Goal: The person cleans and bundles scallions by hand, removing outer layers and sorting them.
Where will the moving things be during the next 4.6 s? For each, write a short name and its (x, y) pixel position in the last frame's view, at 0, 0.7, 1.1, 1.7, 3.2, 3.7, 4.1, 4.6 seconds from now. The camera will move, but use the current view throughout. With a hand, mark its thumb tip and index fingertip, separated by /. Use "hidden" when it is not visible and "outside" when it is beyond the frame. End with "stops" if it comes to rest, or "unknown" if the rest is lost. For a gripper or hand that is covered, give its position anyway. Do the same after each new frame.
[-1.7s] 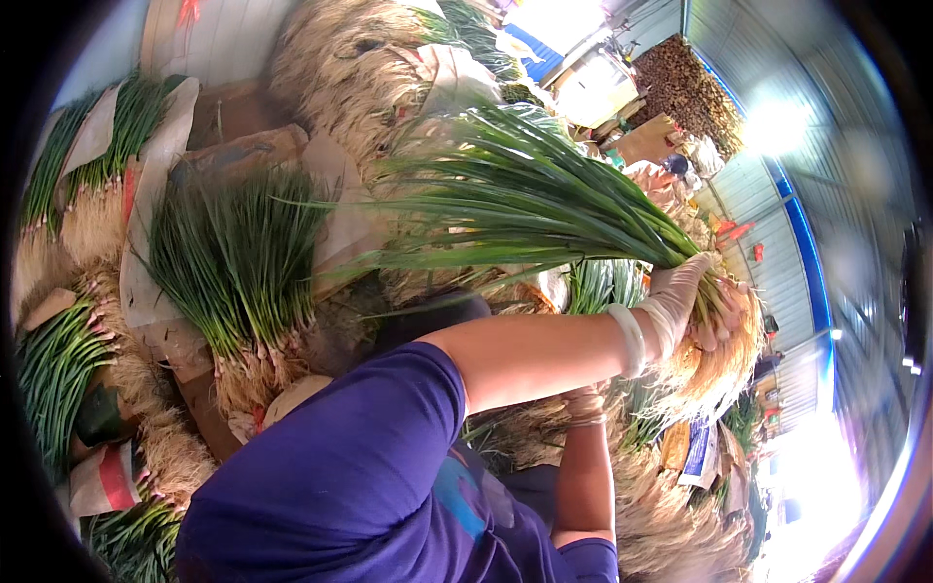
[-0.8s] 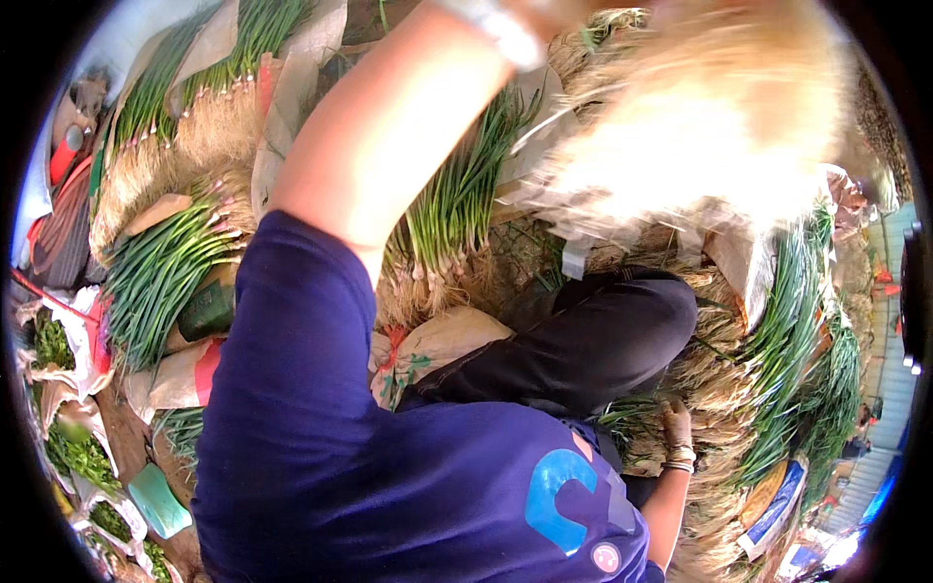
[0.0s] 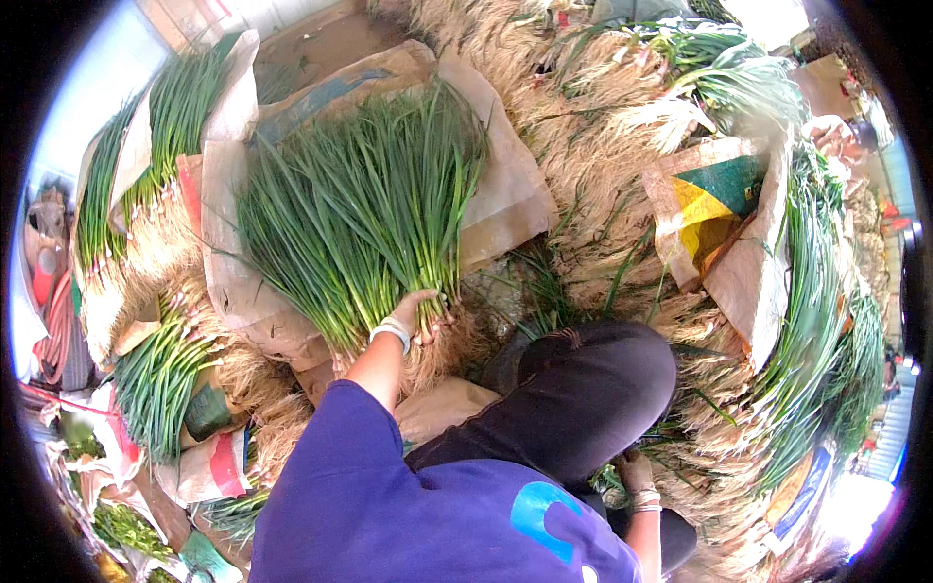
single scallion: hidden hidden hidden hidden (776, 443) (781, 458) (799, 501) hidden
left hand: (436, 289)/(445, 297) (445, 327)/(461, 303) (438, 310)/(447, 286) (730, 428)/(737, 417) (731, 483)/(723, 482) (716, 507)/(712, 497) (759, 412)/(762, 397) (746, 444)/(751, 428)
right hand: (615, 454)/(618, 449) (605, 473)/(608, 466) (687, 476)/(690, 468) (739, 441)/(742, 437) (719, 474)/(733, 462) (751, 480)/(757, 460) (787, 511)/(799, 507) (770, 437)/(776, 420)

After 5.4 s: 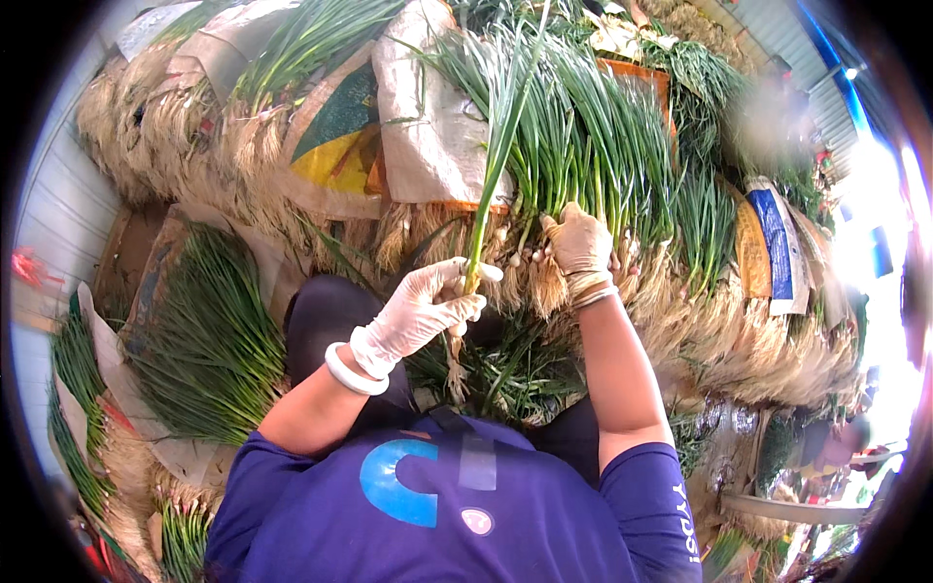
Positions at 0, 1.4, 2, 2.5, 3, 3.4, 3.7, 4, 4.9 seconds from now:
small scallion bunch: (480, 233) (484, 255) (459, 232) (469, 244) (476, 258) (468, 257) (466, 257) (459, 246) (422, 235)
single scallion: hidden hidden hidden (533, 229) (534, 231) (694, 302) hidden hidden hidden
left hand: (481, 301)/(493, 275) (500, 310)/(499, 322) (472, 276)/(482, 296) (497, 306)/(480, 299) (496, 323)/(491, 308) (487, 308)/(498, 303) (477, 304)/(491, 309) (460, 303)/(479, 310) (463, 293)/(465, 284)
right hand: (552, 219)/(569, 224) (509, 249)/(510, 242) (543, 250)/(548, 241) (514, 270)/(518, 262) (524, 255)/(526, 254) (655, 315)/(645, 315) (537, 302)/(545, 298) (529, 278)/(525, 279) (547, 230)/(544, 238)

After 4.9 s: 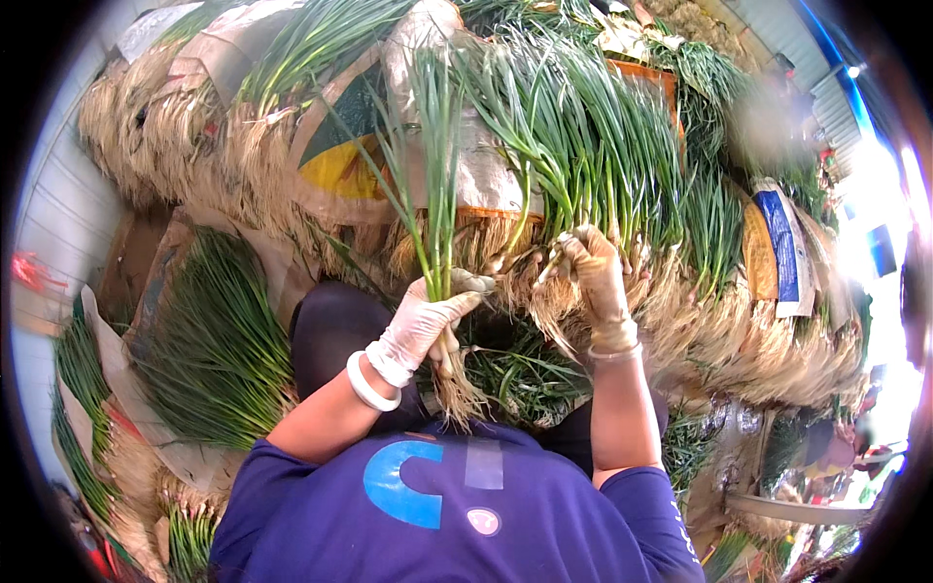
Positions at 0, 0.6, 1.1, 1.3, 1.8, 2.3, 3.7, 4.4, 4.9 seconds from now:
small scallion bunch: (437, 240) (444, 229) (459, 251) (461, 257) (467, 258) (458, 249) (471, 251) (415, 203) (442, 233)
scallion with bent leaf: (571, 204) (701, 194) (545, 225) (548, 247) (542, 230) (485, 220) hidden hidden hidden
left hand: (479, 299)/(480, 290) (476, 284)/(478, 289) (495, 316)/(484, 315) (499, 317)/(487, 316) (502, 329)/(497, 316) (479, 296)/(487, 310) (482, 313)/(498, 297) (445, 259)/(452, 222) (478, 279)/(478, 282)
right hand: (563, 235)/(560, 244) (694, 248)/(682, 240) (514, 284)/(514, 276) (559, 276)/(558, 274) (546, 253)/(523, 250) (484, 259)/(475, 256) (599, 216)/(586, 216) (481, 268)/(497, 274) (511, 304)/(512, 303)

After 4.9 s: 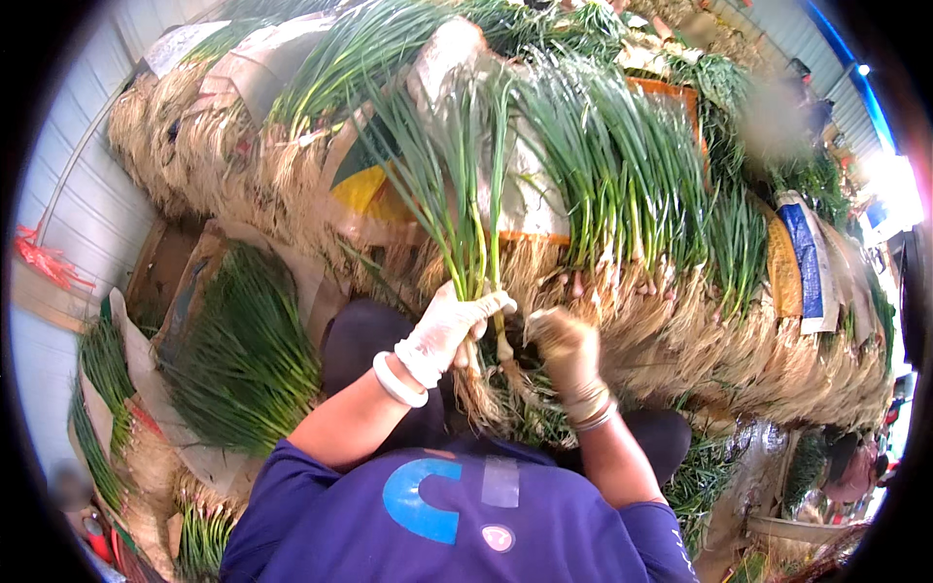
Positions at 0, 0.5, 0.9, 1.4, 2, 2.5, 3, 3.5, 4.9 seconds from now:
small scallion bunch: (466, 255) (465, 251) (466, 253) (478, 262) (489, 255) (495, 261) (491, 262) (497, 259) (488, 272)
left hand: (502, 299)/(501, 302) (490, 306)/(496, 305) (490, 310)/(494, 308) (514, 320)/(510, 318) (512, 327)/(510, 321) (516, 335)/(512, 333) (514, 333)/(514, 330) (516, 330)/(520, 322) (520, 333)/(521, 312)
right hand: (534, 323)/(534, 322) (490, 253)/(479, 256) (534, 351)/(542, 339) (552, 313)/(567, 312) (525, 299)/(516, 291) (545, 244)/(539, 240) (534, 365)/(536, 358) (599, 239)/(615, 236) (571, 315)/(584, 313)

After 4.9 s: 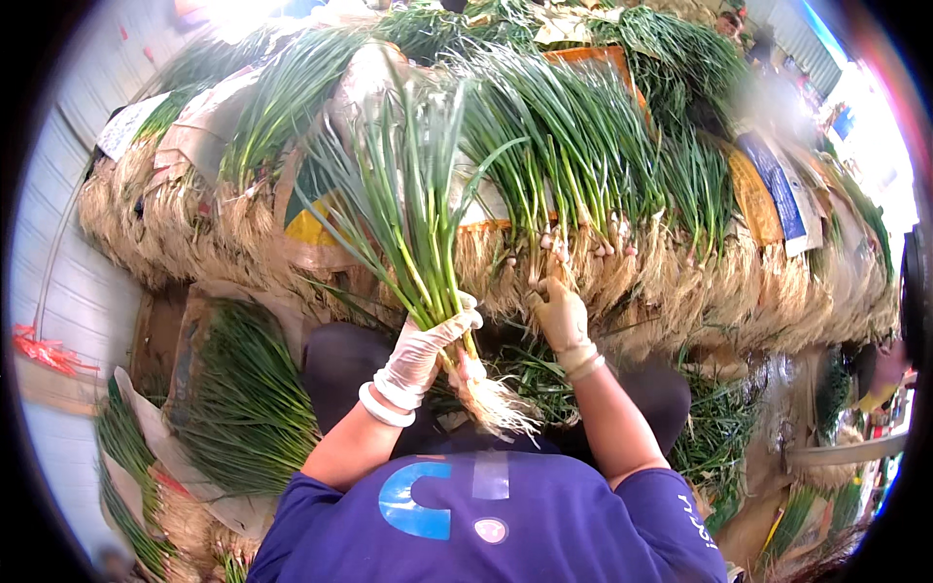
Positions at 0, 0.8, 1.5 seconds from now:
small scallion bunch: (427, 270) (440, 283) (448, 277)
left hand: (469, 320)/(469, 301) (485, 341)/(481, 326) (478, 323)/(488, 315)
right hand: (532, 294)/(545, 289) (504, 314)/(507, 307) (508, 365)/(515, 354)

